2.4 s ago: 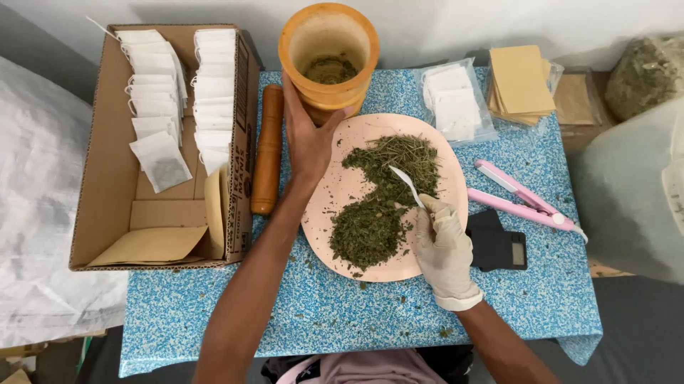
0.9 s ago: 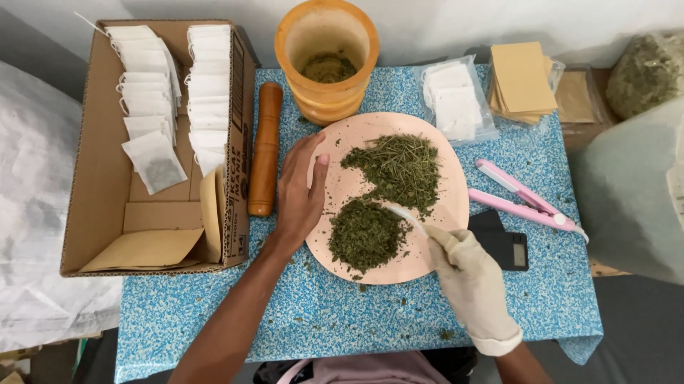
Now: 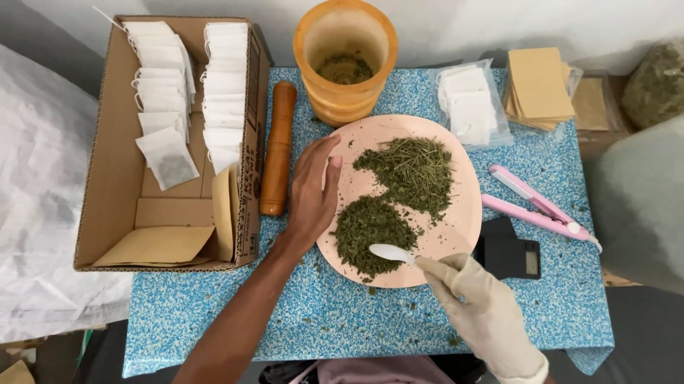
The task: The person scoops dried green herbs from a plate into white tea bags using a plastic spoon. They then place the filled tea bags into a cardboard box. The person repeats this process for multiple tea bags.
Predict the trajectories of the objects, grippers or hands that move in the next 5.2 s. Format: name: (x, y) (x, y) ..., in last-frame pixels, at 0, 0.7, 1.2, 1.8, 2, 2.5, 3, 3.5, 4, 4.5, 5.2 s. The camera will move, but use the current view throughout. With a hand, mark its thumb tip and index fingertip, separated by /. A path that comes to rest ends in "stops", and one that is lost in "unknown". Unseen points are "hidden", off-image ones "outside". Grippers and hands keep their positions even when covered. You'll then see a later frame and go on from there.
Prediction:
white plastic spoon: (404, 256) (401, 250) (388, 281) (374, 265) (394, 249) (416, 210) (415, 205) (410, 211) (423, 206) (411, 198) (427, 202)
right hand: (429, 280)/(420, 261) (425, 275)/(416, 257) (411, 299)/(406, 295) (396, 282)/(387, 265) (416, 272)/(418, 280) (435, 234)/(462, 263) (433, 231)/(431, 228) (430, 237)/(457, 259) (439, 228)/(436, 218) (427, 220)/(425, 207) (445, 227)/(441, 217)

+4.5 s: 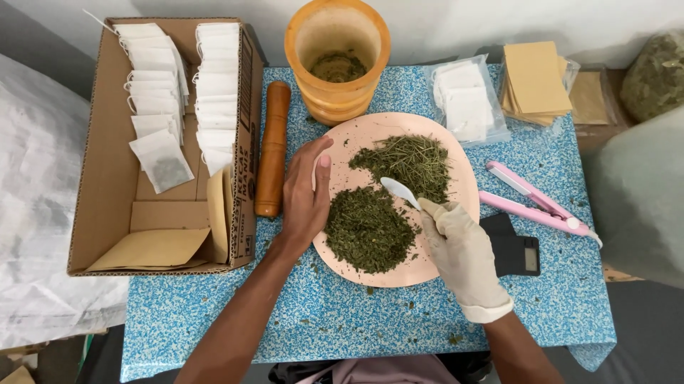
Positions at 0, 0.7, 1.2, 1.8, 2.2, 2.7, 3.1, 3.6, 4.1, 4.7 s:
white plastic spoon: (407, 196) (423, 199) (419, 199) (399, 201) (376, 206) (401, 207) (393, 214) (411, 226) (398, 212) (380, 197)
right hand: (424, 218)/(421, 205) (442, 224)/(438, 214) (437, 226)/(435, 206) (412, 220)/(417, 226) (392, 221)/(398, 235) (417, 229)/(430, 253) (415, 242)/(410, 226) (434, 257)/(470, 273) (416, 237)/(439, 265) (396, 211)/(391, 219)

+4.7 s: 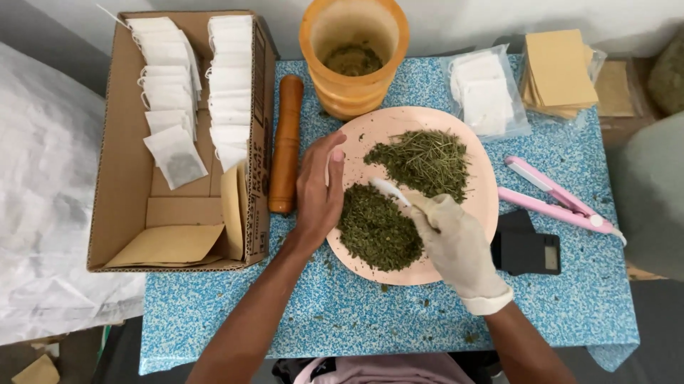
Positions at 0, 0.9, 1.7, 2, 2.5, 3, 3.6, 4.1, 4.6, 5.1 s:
white plastic spoon: (395, 193) (433, 226) (409, 219) (412, 203) (402, 181) (423, 188) (420, 188) (413, 202) stops
right hand: (412, 207)/(407, 215) (457, 257)/(473, 276) (431, 249)/(426, 229) (426, 226)/(429, 236) (414, 195)/(422, 202) (435, 202)/(449, 220) (440, 205)/(458, 224) (427, 219)/(450, 228) (421, 216)/(445, 224) (417, 228)/(442, 236)

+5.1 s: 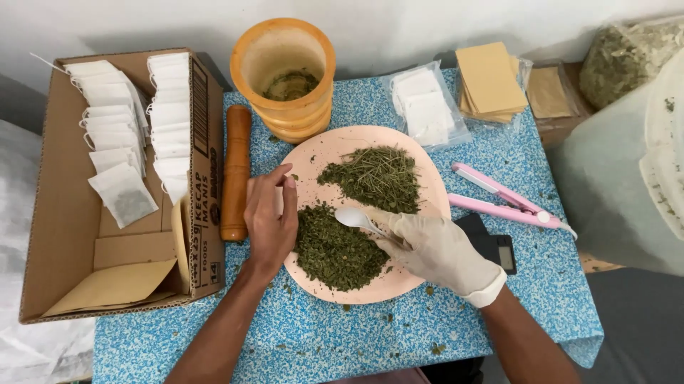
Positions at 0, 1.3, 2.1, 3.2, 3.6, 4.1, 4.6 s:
white plastic spoon: (363, 221) (389, 252) stops
white drawstring tea bag: hidden hidden hidden (447, 115) (463, 136) (413, 147) (392, 184)
left hand: (288, 180)/(293, 167) (437, 144)/(437, 134) (437, 126)/(436, 128) (433, 146)/(458, 117) (447, 142)/(450, 121) (390, 154)/(395, 160) (390, 196)/(384, 197)
right hand: (369, 244)/(394, 249) (456, 156)/(458, 149) (450, 154)/(447, 131) (448, 140)/(454, 134) (484, 136)/(486, 132) (426, 147)/(428, 147) (387, 185)/(388, 174)

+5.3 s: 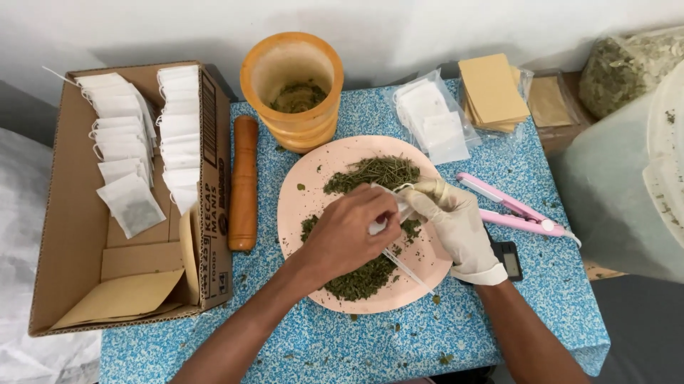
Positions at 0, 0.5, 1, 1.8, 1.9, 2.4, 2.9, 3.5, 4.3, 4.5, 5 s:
left hand: (394, 220)/(394, 225) (384, 204)/(381, 211) (388, 201)/(387, 212) (392, 194)/(392, 196) (394, 194)/(395, 193) (385, 196)/(393, 175) (400, 214)/(405, 174) (375, 210)/(402, 187) (403, 235)/(406, 172) (411, 238)/(399, 160) (407, 233)/(405, 177)
right hand: (407, 196)/(402, 193) (417, 196)/(417, 188) (390, 225)/(384, 200) (415, 212)/(408, 214) (407, 214)/(404, 209) (410, 204)/(412, 200) (395, 213)/(401, 196) (393, 217)/(399, 204) (401, 202)/(402, 194) (408, 196)/(409, 184) (410, 203)/(402, 196)

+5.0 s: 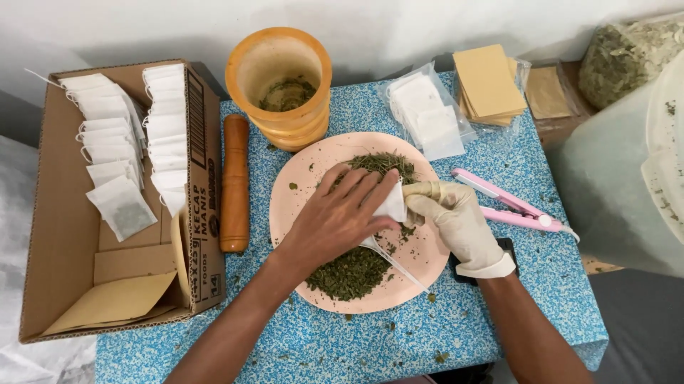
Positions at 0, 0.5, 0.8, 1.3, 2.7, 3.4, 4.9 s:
white plastic spoon: (391, 260) (391, 260) (391, 260) (391, 260) (391, 260) (374, 247) (371, 221)
white drawstring tea bag: (391, 204) (392, 208) (392, 209) (396, 206) (395, 208) (345, 208) (330, 216)
left hand: (400, 232)/(398, 175) (402, 237)/(404, 186) (399, 218)/(396, 187) (397, 211)/(395, 203) (403, 228)/(395, 192) (353, 221)/(350, 193) (336, 228)/(335, 201)
right hand: (404, 201)/(396, 194) (400, 210)/(397, 196) (402, 208)/(397, 192) (399, 209)/(399, 191) (392, 208)/(394, 206) (387, 266)/(394, 246) (392, 204)/(377, 215)

